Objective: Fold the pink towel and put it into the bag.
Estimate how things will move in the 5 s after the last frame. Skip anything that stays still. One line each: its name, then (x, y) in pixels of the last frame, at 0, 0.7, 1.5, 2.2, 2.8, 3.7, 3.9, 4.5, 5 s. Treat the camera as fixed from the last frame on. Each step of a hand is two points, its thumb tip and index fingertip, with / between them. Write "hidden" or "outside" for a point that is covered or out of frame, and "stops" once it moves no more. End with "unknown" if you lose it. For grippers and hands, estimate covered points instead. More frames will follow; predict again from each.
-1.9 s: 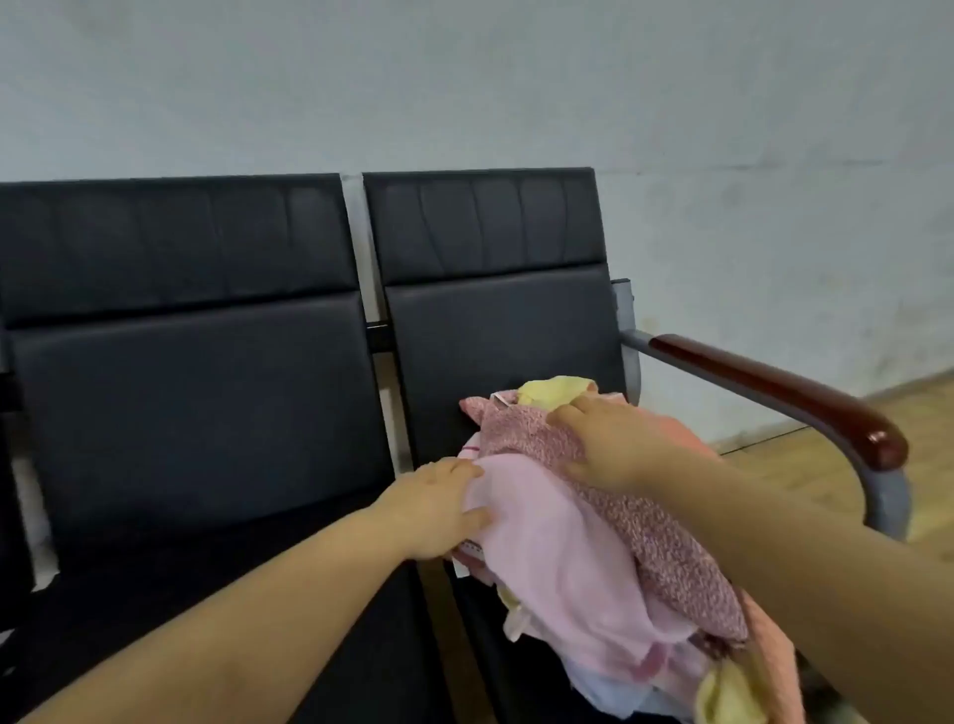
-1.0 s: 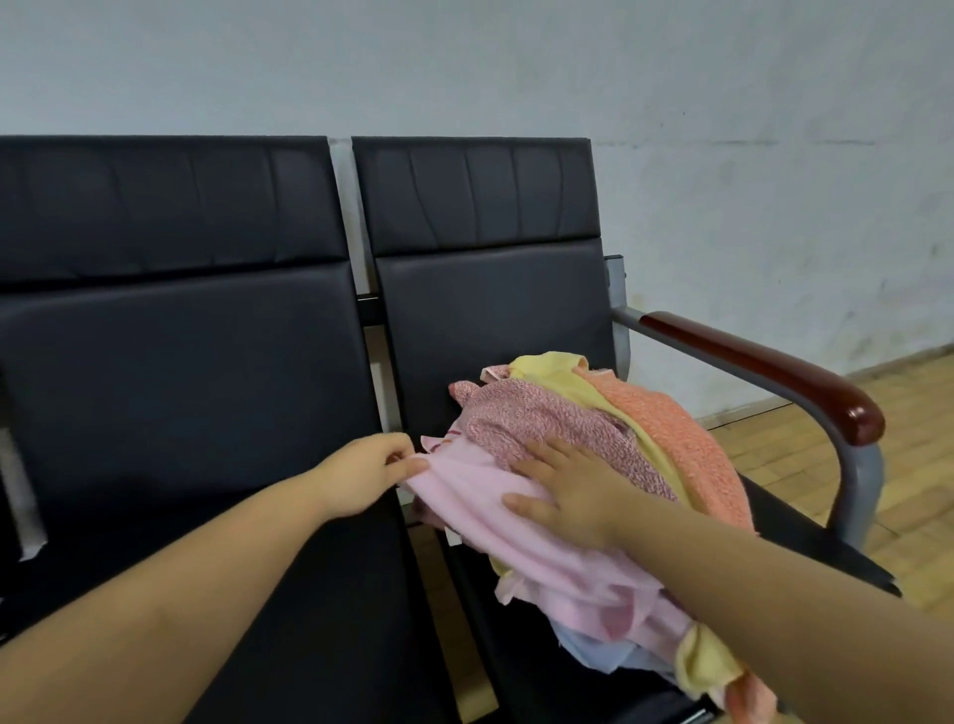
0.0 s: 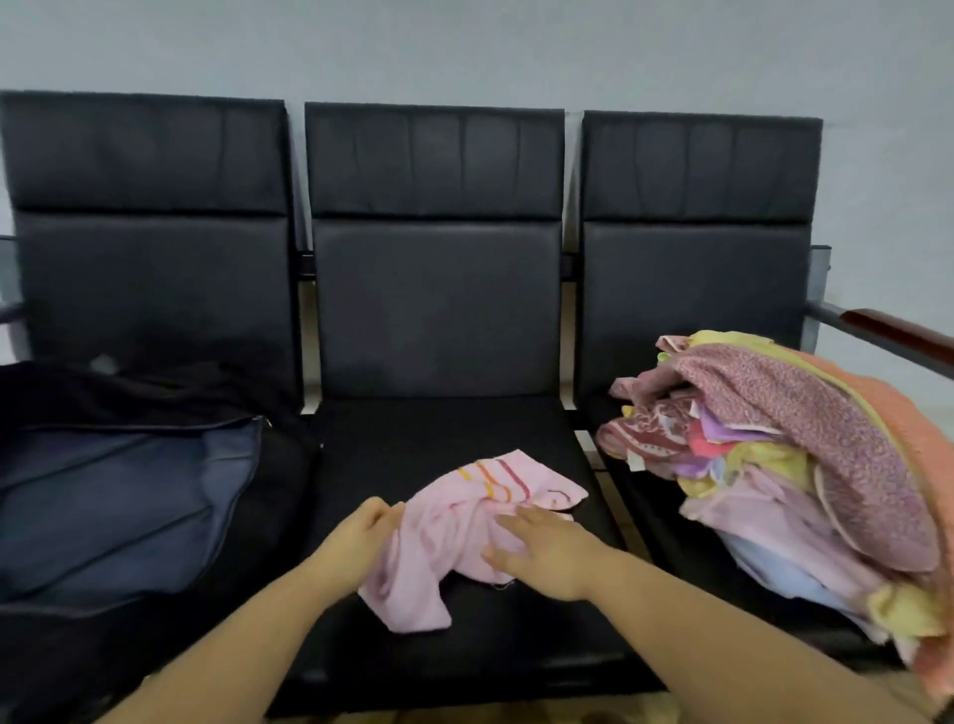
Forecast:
pink striped towel: (455, 530) (452, 612) (473, 696) outside outside outside outside (486, 680) (469, 566)
left hand: (401, 508)/(392, 537) (480, 544)/(465, 508) (464, 633)/(455, 589) (503, 648)/(500, 637) (451, 614)/(458, 637) (330, 689)/(322, 683) (324, 653)/(308, 655) (421, 599)/(368, 555) (433, 511)/(388, 474)
right hand: (485, 552)/(494, 512) (492, 537)/(508, 540) (518, 592)/(540, 571) (487, 587)/(473, 548) (518, 590)/(509, 590) (639, 583)/(639, 612) (638, 605)/(649, 616) (535, 588)/(580, 531) (502, 500)/(540, 465)

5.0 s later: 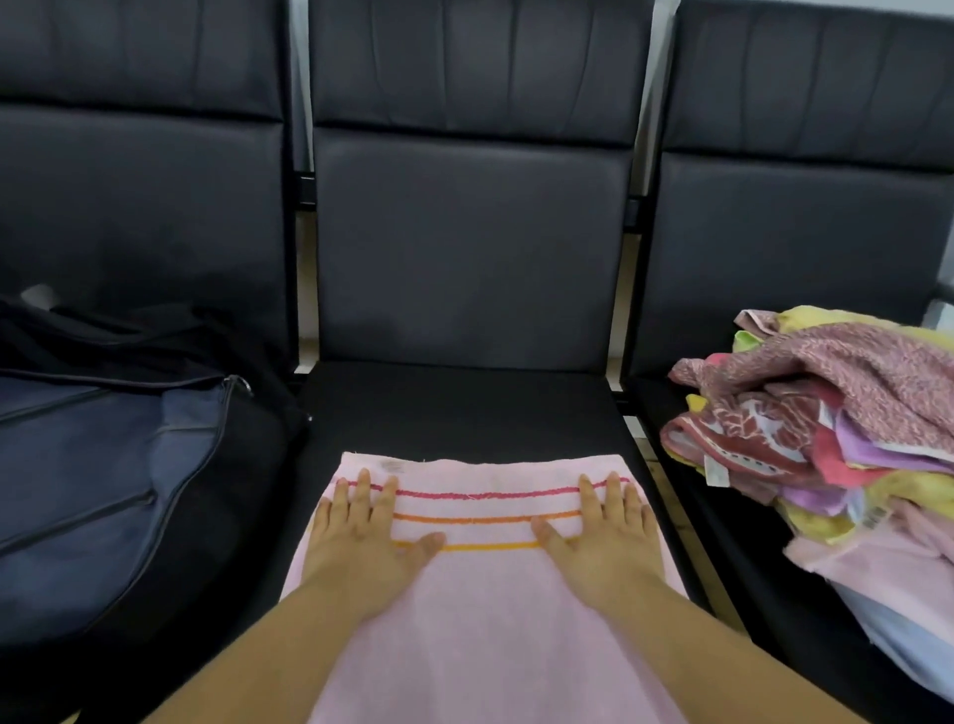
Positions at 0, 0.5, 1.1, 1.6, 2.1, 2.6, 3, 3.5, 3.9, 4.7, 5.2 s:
pink striped towel: (489, 597) (481, 468) (475, 506) (487, 603) (486, 644) (486, 700) outside outside (487, 633) (493, 584) (490, 531)
left hand: (446, 527)/(391, 462) (449, 404)/(414, 370) (411, 442)/(393, 397) (295, 571)/(286, 530) (312, 574)/(315, 518) (245, 643)/(261, 647) outside/(203, 628) (234, 487)/(209, 525) (292, 444)/(305, 455) (412, 521)/(378, 457) (385, 541)/(344, 495)
right hand: (537, 511)/(587, 465) (522, 399)/(560, 372) (503, 441)/(528, 414) (635, 591)/(676, 526) (688, 600)/(703, 567) (722, 676)/(719, 688) outside/(798, 661) (736, 477)/(732, 504) (683, 452)/(676, 479) (554, 556)/(598, 473) (576, 561)/(607, 490)

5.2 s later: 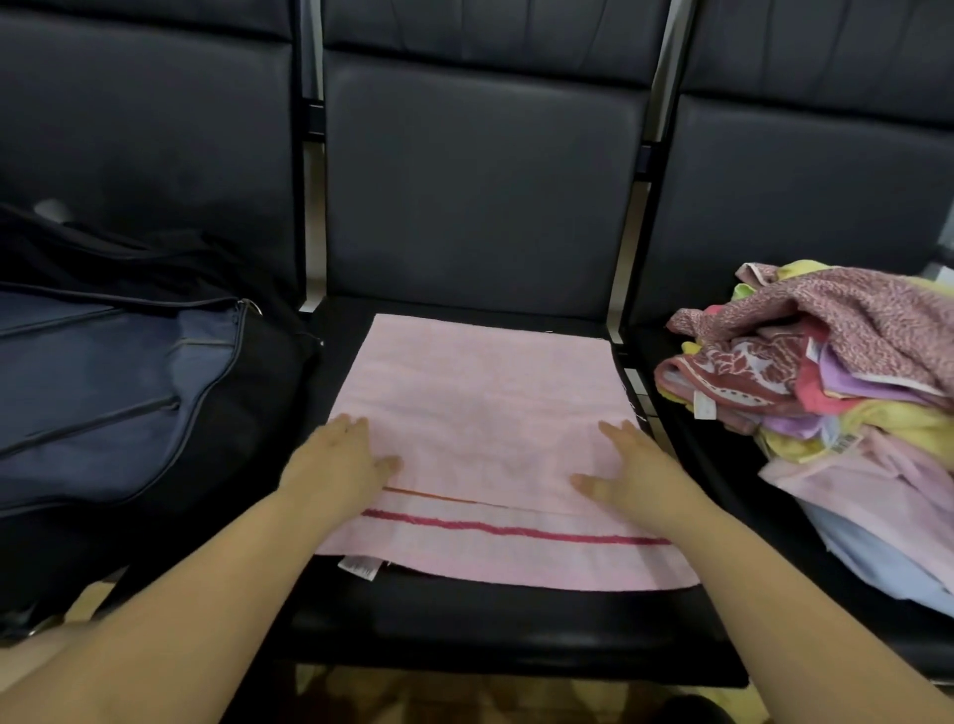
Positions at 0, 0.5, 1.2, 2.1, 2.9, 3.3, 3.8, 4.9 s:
pink striped towel: (492, 448) (492, 454) (493, 452) (493, 472) (550, 485) (491, 522) (495, 459) (482, 499)
left hand: (394, 451)/(355, 412) (328, 465)/(308, 472) (293, 396)/(286, 423) (309, 553)/(283, 571) outside (271, 345)/(295, 333) (312, 338)/(317, 305) (316, 602)/(313, 551)
right hand: (570, 475)/(602, 418) (635, 511)/(670, 503) (692, 441)/(689, 444) (663, 573)/(679, 568) outside (705, 351)/(700, 351) (672, 359)/(664, 337) (496, 532)/(489, 530)

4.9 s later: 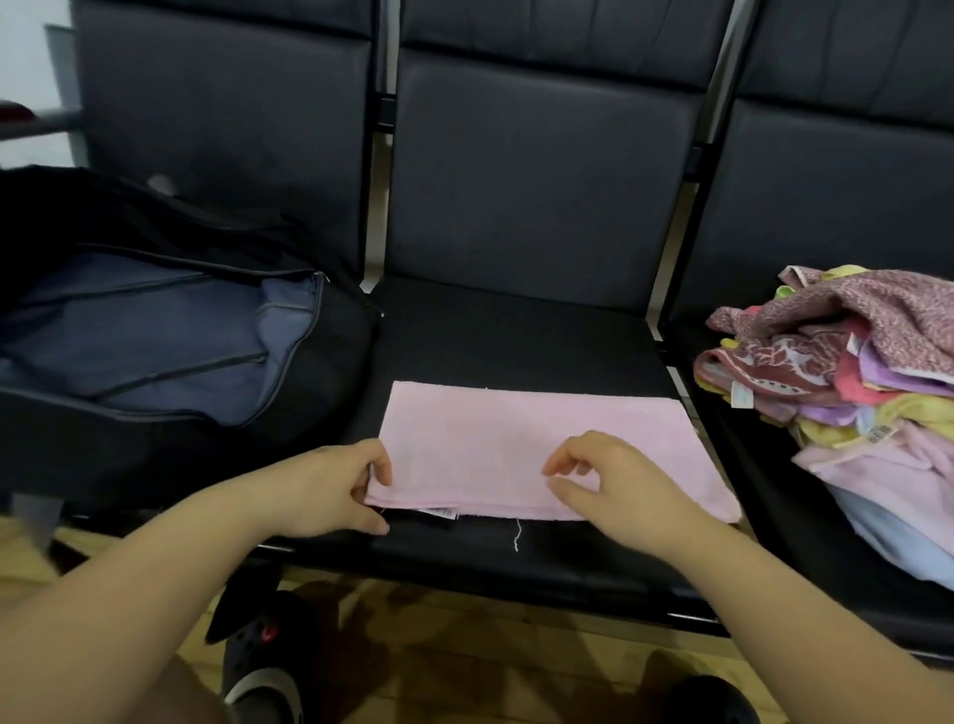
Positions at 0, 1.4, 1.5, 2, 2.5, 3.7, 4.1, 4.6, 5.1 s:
pink striped towel: (537, 452) (596, 449) (619, 444) (620, 469) (604, 454) (561, 430) (568, 467) (566, 490) (546, 479)
left hand: (389, 528)/(387, 485) (498, 376)/(496, 390) (523, 361)/(521, 379) (565, 398)/(549, 388) (517, 460)/(514, 445) (527, 380)/(499, 417) (521, 425)/(476, 447) (518, 462)/(479, 470) (533, 462)/(536, 411)
right hand: (549, 481)/(543, 479) (640, 444)/(637, 453) (663, 433)/(657, 445) (697, 451)/(703, 461) (631, 445)/(629, 396) (607, 426)/(616, 446) (612, 447)/(625, 455) (604, 463)/(614, 448) (513, 477)/(525, 448)

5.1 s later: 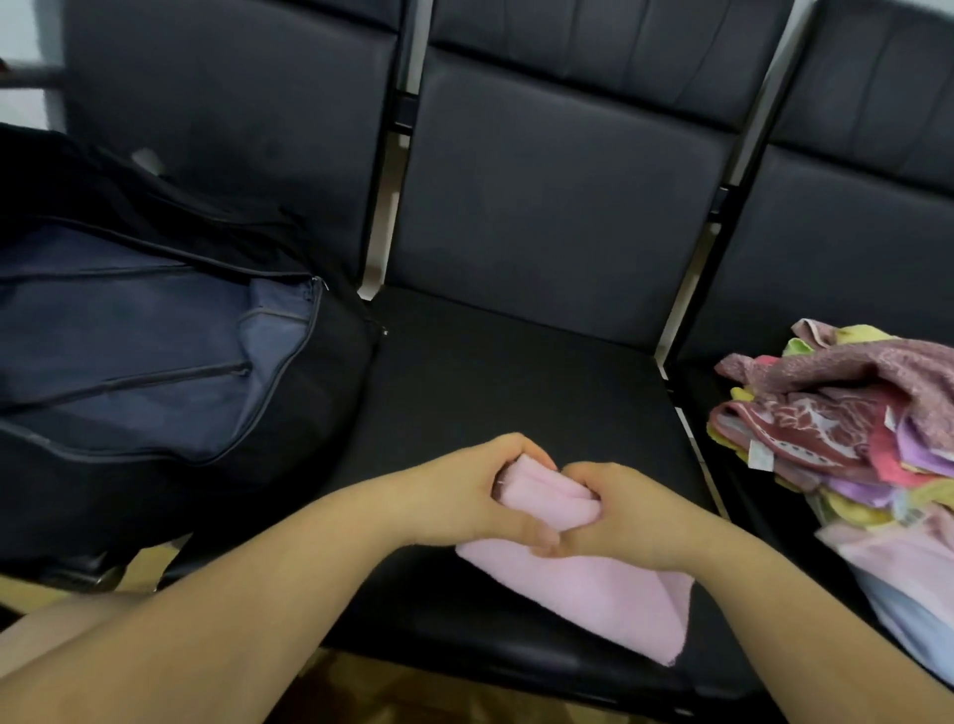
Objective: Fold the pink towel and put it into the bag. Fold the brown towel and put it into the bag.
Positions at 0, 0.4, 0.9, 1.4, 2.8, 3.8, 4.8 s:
pink striped towel: (581, 567) (403, 391) (189, 320) (144, 409) (124, 395) stops
pinkish-brown speckled towel: (887, 373) (887, 373) hidden hidden hidden outside (873, 485)
left hand: (560, 537)/(563, 472) (382, 292)/(379, 304) (115, 295)/(89, 271) (67, 392)/(67, 391) (275, 331)/(255, 285) outside (861, 365)/(827, 409)
right hand: (531, 546)/(542, 508) (405, 416)/(413, 387) (231, 268)/(247, 238) (178, 352)/(196, 312) (338, 405)/(345, 370) outside (846, 439)/(848, 396)

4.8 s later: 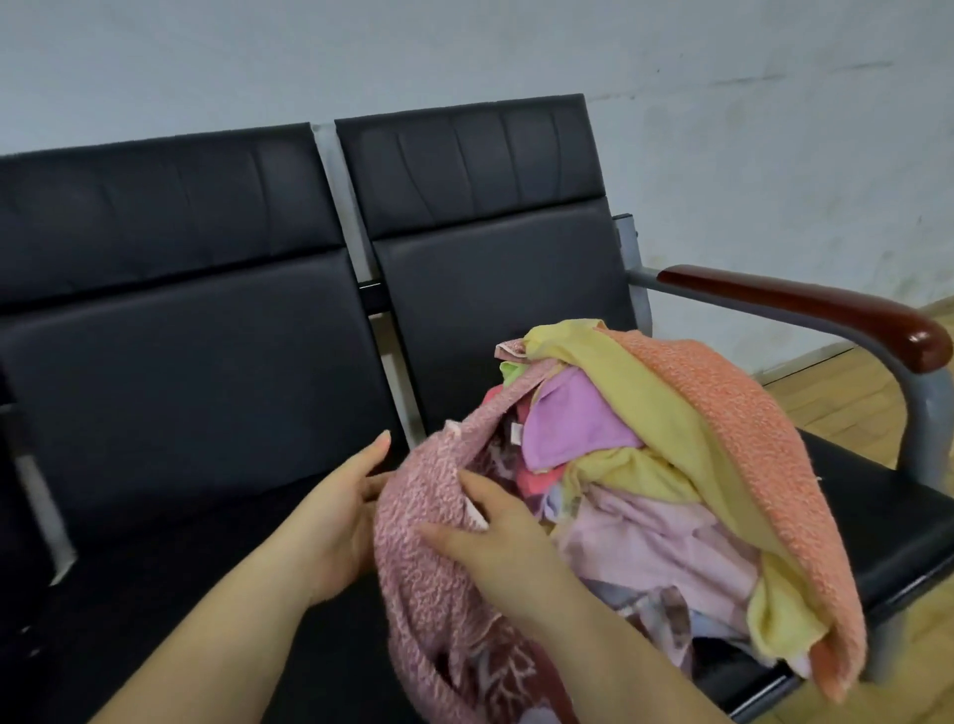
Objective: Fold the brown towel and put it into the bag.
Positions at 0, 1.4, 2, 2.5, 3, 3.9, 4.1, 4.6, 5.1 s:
pinkish-brown speckled towel: (432, 567) outside outside outside outside outside outside outside (269, 697)
left hand: (406, 443)/(430, 481) outside outside outside outside outside outside outside/(132, 679) (189, 659)/(176, 598)
right hand: (419, 521)/(431, 464) outside outside outside outside (373, 611)/(420, 618) (385, 575)/(408, 601) (302, 640)/(345, 556) (308, 581)/(345, 525)

